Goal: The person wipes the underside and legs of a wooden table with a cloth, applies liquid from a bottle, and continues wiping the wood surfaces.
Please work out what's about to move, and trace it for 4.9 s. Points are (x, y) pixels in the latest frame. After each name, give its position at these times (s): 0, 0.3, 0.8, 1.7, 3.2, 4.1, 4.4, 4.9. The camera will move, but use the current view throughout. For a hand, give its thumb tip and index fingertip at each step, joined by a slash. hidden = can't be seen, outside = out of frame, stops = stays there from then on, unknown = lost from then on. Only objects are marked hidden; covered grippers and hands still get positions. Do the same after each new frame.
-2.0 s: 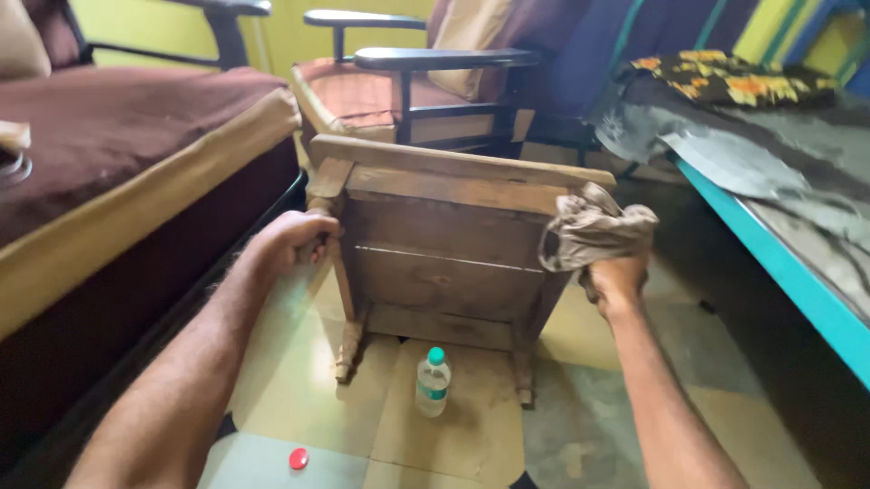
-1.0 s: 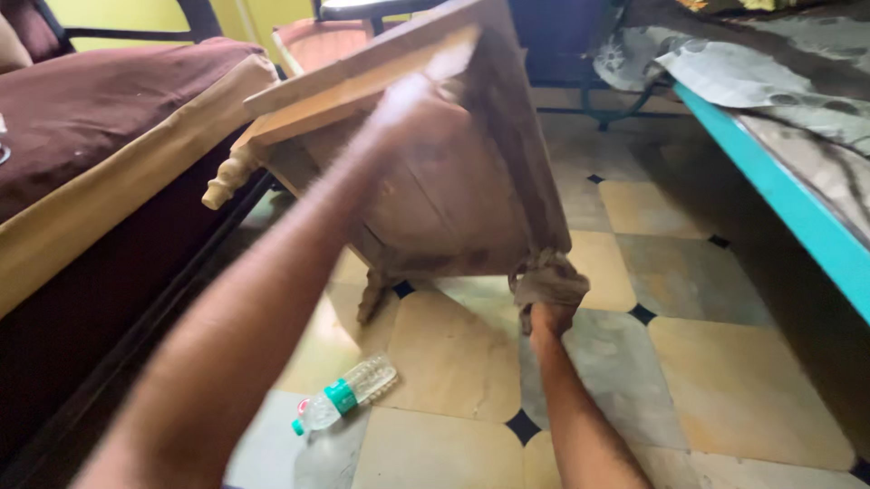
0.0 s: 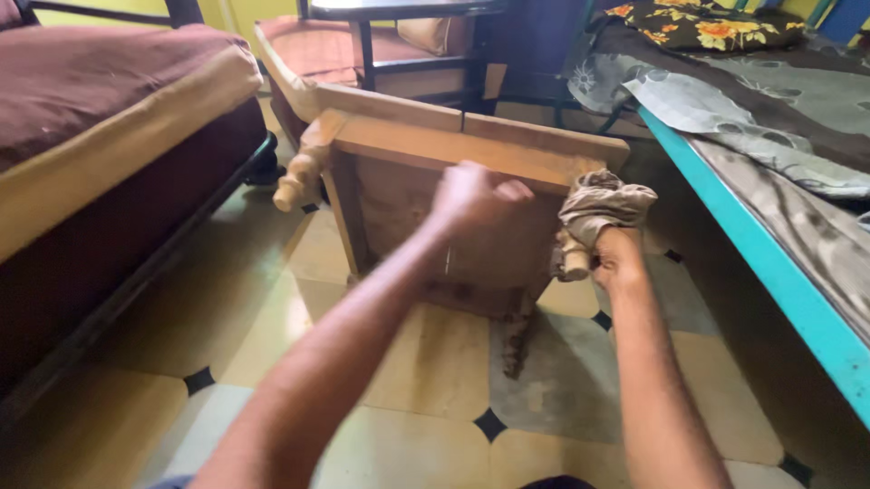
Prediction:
small wooden table: (455, 217) (440, 215) (398, 209) (391, 201) stops
beige cloth rag: (604, 208) (594, 203) (541, 171) (517, 154) (520, 154) (497, 162) stops
left hand: (521, 191)/(511, 193) (323, 182)/(300, 182) (253, 173)/(231, 163) (315, 192)/(286, 127) (315, 180)/(288, 129) stops
right hand: (577, 214)/(587, 199) (571, 203)/(584, 186) (527, 160)/(533, 154) (511, 168)/(530, 134) (521, 174)/(532, 140) (485, 172)/(525, 121) (487, 171)/(516, 122) (491, 172)/(510, 131)

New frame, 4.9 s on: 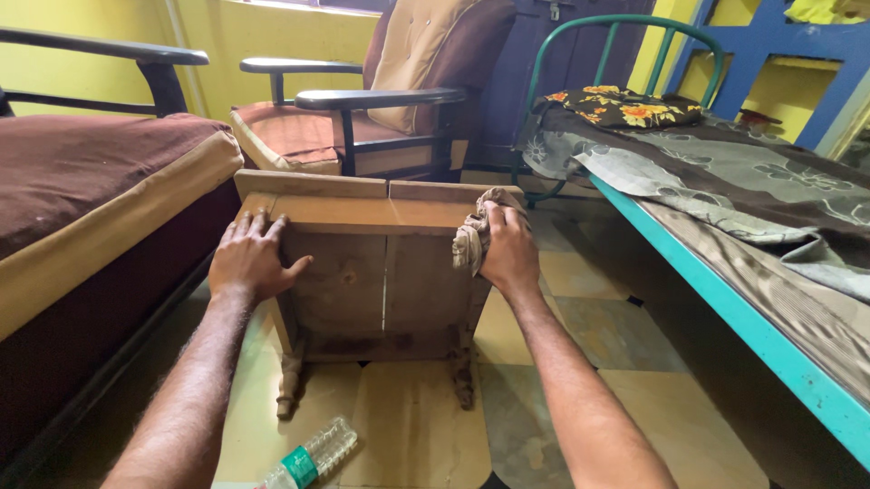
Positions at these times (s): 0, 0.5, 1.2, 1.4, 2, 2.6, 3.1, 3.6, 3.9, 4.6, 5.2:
beige cloth rag: (477, 228) (392, 210) (421, 200) (345, 213) (375, 205) (434, 204) (380, 206) (282, 203) (352, 200) (270, 197) (242, 194)
left hand: (309, 260)/(280, 211) (311, 263)/(277, 210) (308, 260)/(274, 208) (305, 262)/(272, 210) (301, 259)/(268, 208) (297, 259)/(266, 211) (293, 254)/(264, 211) (281, 254)/(252, 211) (284, 248)/(255, 212) (274, 254)/(248, 213) (252, 238)/(234, 219)
right hand: (475, 239)/(489, 202) (377, 213)/(392, 198) (412, 196)/(428, 193) (331, 215)/(345, 201) (366, 204)/(385, 195) (419, 207)/(452, 204) (380, 204)/(379, 185) (289, 207)/(289, 189) (372, 200)/(365, 188) (297, 199)/(287, 183) (266, 192)/(258, 182)

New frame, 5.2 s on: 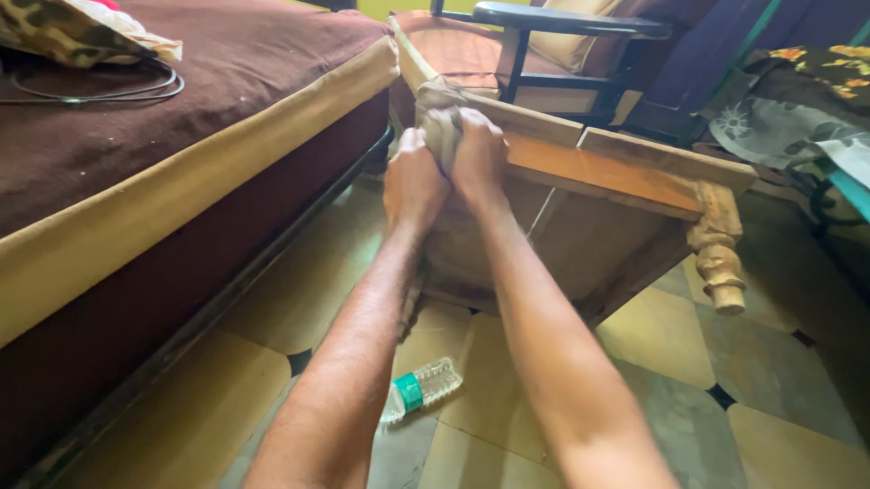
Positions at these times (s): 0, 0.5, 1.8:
beige cloth rag: (439, 115) (552, 150) (423, 130)
left hand: (437, 166)/(424, 141) (433, 168)/(408, 142) (440, 160)/(370, 112)
right hand: (464, 119)/(458, 106) (545, 153)/(568, 144) (428, 139)/(427, 126)

